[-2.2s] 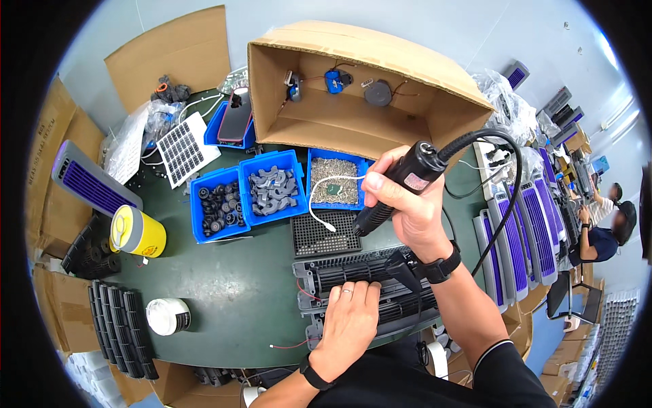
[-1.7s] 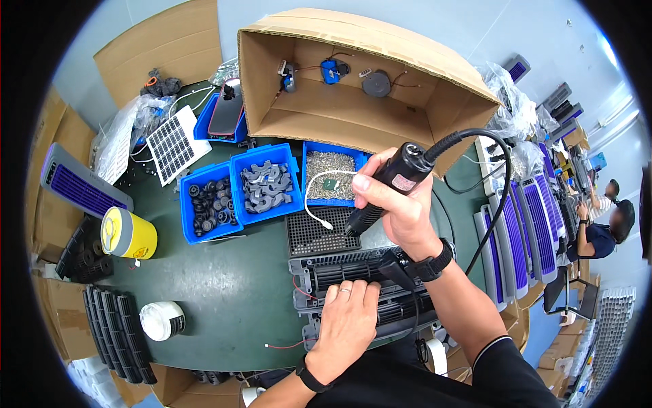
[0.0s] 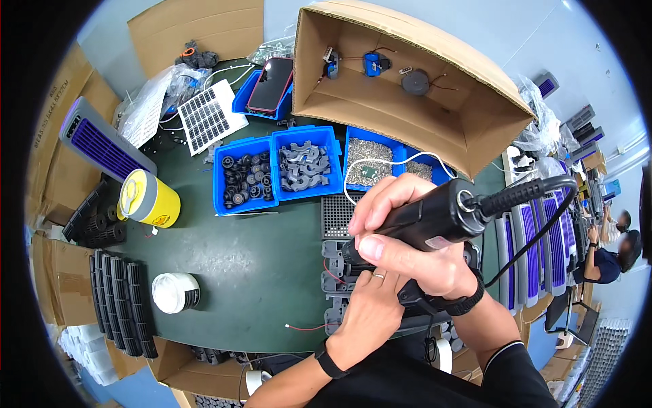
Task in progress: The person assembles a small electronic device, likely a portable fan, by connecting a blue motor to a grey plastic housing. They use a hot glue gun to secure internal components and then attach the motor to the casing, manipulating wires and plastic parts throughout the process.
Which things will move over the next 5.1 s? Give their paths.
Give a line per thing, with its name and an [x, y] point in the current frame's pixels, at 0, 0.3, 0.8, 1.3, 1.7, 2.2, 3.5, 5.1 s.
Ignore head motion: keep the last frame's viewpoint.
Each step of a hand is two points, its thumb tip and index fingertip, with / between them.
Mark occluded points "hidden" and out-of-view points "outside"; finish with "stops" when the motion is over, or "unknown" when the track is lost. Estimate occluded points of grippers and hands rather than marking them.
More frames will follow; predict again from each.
black corded electric screwdriver: [420, 222] [401, 221] [396, 235] [438, 184] [431, 183] [428, 187] [392, 271] [433, 188]
grey fan housing with black rotor: [392, 265] [392, 264] [397, 265] [391, 261] [389, 261] [388, 261] [389, 262] [403, 257]
left hand: [395, 301]/[401, 278] [394, 305]/[392, 298] [397, 293]/[396, 287] [393, 294]/[401, 280] [391, 295]/[401, 279] [391, 294]/[402, 277] [404, 286]/[404, 249] [349, 321]/[334, 296]
right hand: [360, 247]/[374, 224] [344, 244]/[357, 224] [334, 266]/[345, 247] [393, 189]/[408, 177] [394, 183]/[407, 174] [390, 186]/[406, 179] [334, 296]/[345, 276] [397, 183]/[408, 177]

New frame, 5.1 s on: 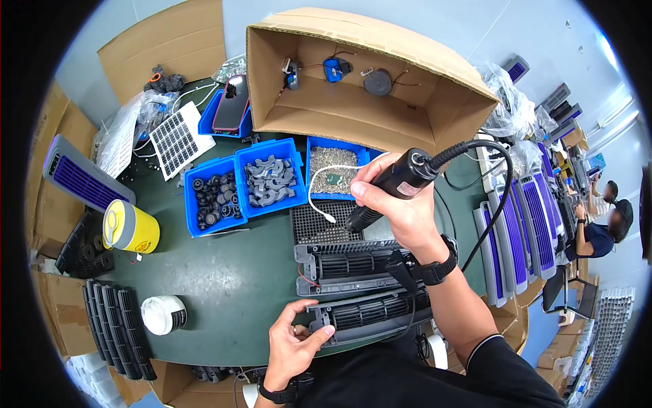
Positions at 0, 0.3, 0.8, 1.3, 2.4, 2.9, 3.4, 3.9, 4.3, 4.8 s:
black corded electric screwdriver: [392, 190] [389, 191] [466, 244] [416, 303] [400, 317] [427, 191] [399, 190] [401, 194] [487, 259] [425, 338]
grey fan housing with black rotor: [371, 314] [370, 313] [384, 302] [384, 306] [375, 299] [378, 306] [378, 308] [377, 305] [382, 294] [389, 292]
left hand: [330, 328]/[314, 305] [331, 326]/[315, 304] [347, 315]/[327, 299] [350, 312]/[329, 297] [348, 313]/[329, 296] [345, 317]/[328, 299] [345, 320]/[328, 304] [346, 317]/[330, 302] [342, 306]/[330, 291] [343, 301]/[333, 292]
right hand: [354, 189]/[366, 181] [345, 196]/[361, 188] [410, 255]/[432, 235] [367, 323]/[382, 301] [357, 349]/[367, 328] [380, 191]/[396, 183] [354, 195]/[368, 189] [351, 198]/[367, 192] [428, 249]/[448, 233] [365, 341]/[380, 325]

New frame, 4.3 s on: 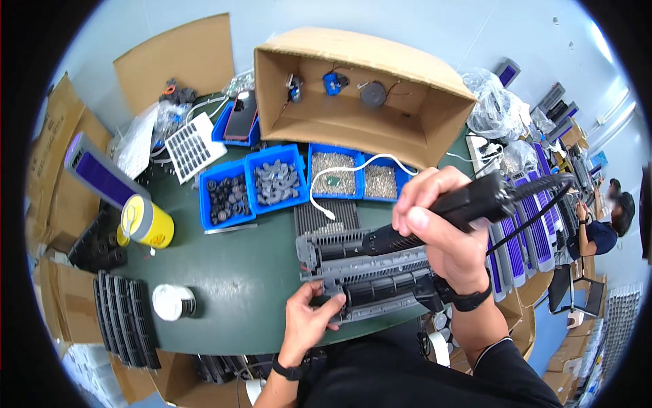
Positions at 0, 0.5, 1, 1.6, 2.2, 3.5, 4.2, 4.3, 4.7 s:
black corded electric screwdriver: [446, 214] [407, 287] [388, 293] [516, 256] [461, 235] [473, 240] stops
grey fan housing with black rotor: [362, 251] [362, 251] [362, 251] [362, 251] [362, 251] [395, 230] [438, 234] stops
grey fan housing with black rotor: [382, 290] [388, 289] [388, 289] [388, 291] [375, 303] [361, 256] [369, 271] stops
blue and grey wired motor module: [334, 83] [334, 83] [334, 83] [334, 83] [334, 83] [334, 83] [334, 83] [334, 83] [350, 94]
left hand: [342, 296]/[332, 284] [343, 291]/[334, 284] [339, 293]/[332, 285] [330, 302]/[320, 289] [327, 322]/[304, 304] [369, 260]/[343, 161] [301, 134]/[295, 138] [308, 129]/[294, 125] [321, 114]/[309, 97]
right hand: [404, 219]/[422, 207] [355, 309]/[369, 293] [338, 316]/[351, 303] [551, 242]/[508, 222] [437, 230]/[449, 206] [399, 268]/[405, 242] [361, 112]/[367, 95] [356, 108]/[360, 92] [333, 97]/[330, 85]

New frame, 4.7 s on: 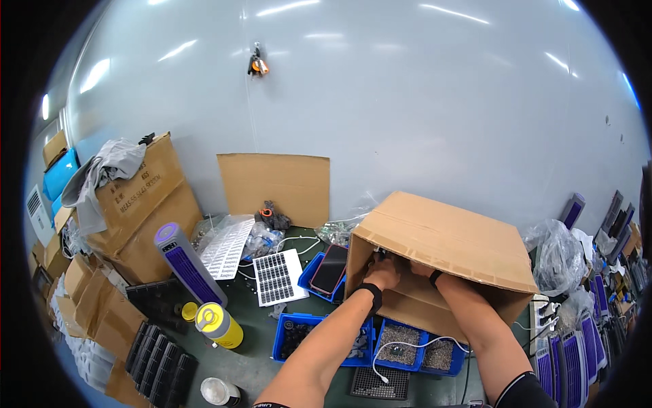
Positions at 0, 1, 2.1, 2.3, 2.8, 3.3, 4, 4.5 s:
blue and grey wired motor module: [381, 257] [318, 359] [313, 387] stops
blue and grey wired motor module: [427, 265] [447, 280] outside outside outside stops
left hand: [397, 275]/[389, 254] [311, 369]/[315, 363] outside outside outside outside outside outside
right hand: [410, 256]/[409, 243] [439, 267]/[443, 257] outside outside outside outside outside outside

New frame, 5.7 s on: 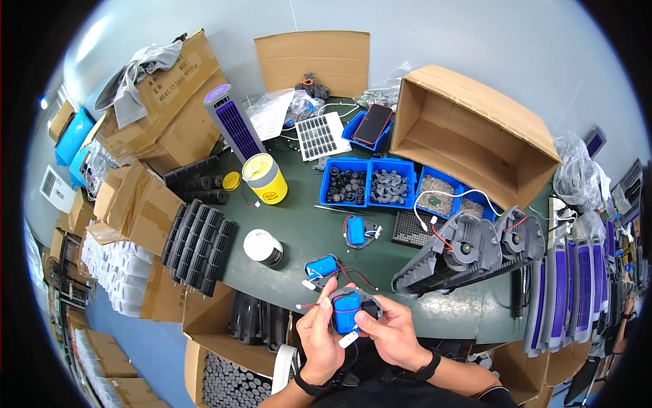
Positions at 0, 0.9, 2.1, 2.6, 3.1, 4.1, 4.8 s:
blue and grey wired motor module: [349, 311] [339, 314] [331, 309] [338, 315] [341, 319] [338, 315] [338, 332]
left hand: [321, 299]/[337, 280] [320, 306]/[350, 288] [317, 300]/[333, 283] [315, 302]/[351, 291] [319, 308]/[353, 295] [314, 311]/[339, 285] [320, 338]/[344, 303]
right hand: [359, 316]/[351, 300] [368, 324]/[359, 303] [357, 332]/[354, 328] [353, 323]/[360, 319] [355, 316]/[371, 323] [363, 319]/[367, 297] [350, 329]/[369, 327]

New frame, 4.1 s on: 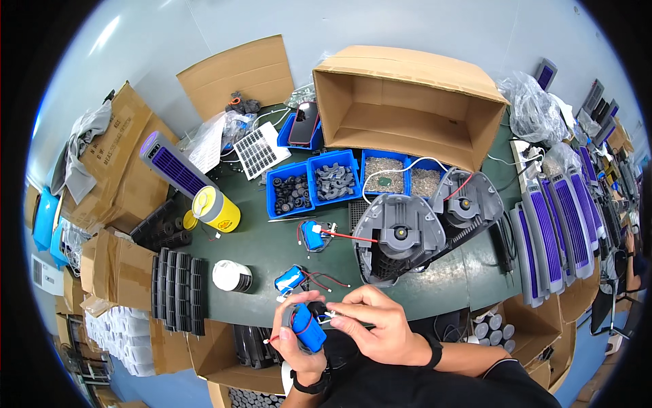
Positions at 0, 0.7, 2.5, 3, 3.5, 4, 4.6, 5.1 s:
grey fan housing with black rotor: [463, 211] [463, 211] [463, 211] [463, 211] [463, 211] [463, 211] [463, 211] [445, 242]
blue and grey wired motor module: [307, 326] [311, 342] hidden [325, 328] [334, 324] [291, 346] [455, 147] [484, 190]
left hand: [280, 329]/[302, 296] [292, 353]/[311, 312] [307, 322]/[319, 284] [301, 325]/[333, 292] [312, 318]/[348, 286] [168, 299]/[328, 266] [475, 126]/[447, 135] [496, 208]/[493, 159]
right hand: [334, 324]/[329, 302] [324, 336]/[343, 329] [328, 316]/[339, 311] [346, 320]/[350, 321] [365, 319]/[362, 321] [472, 188]/[466, 174] [461, 250]/[466, 236] [455, 258]/[462, 251]

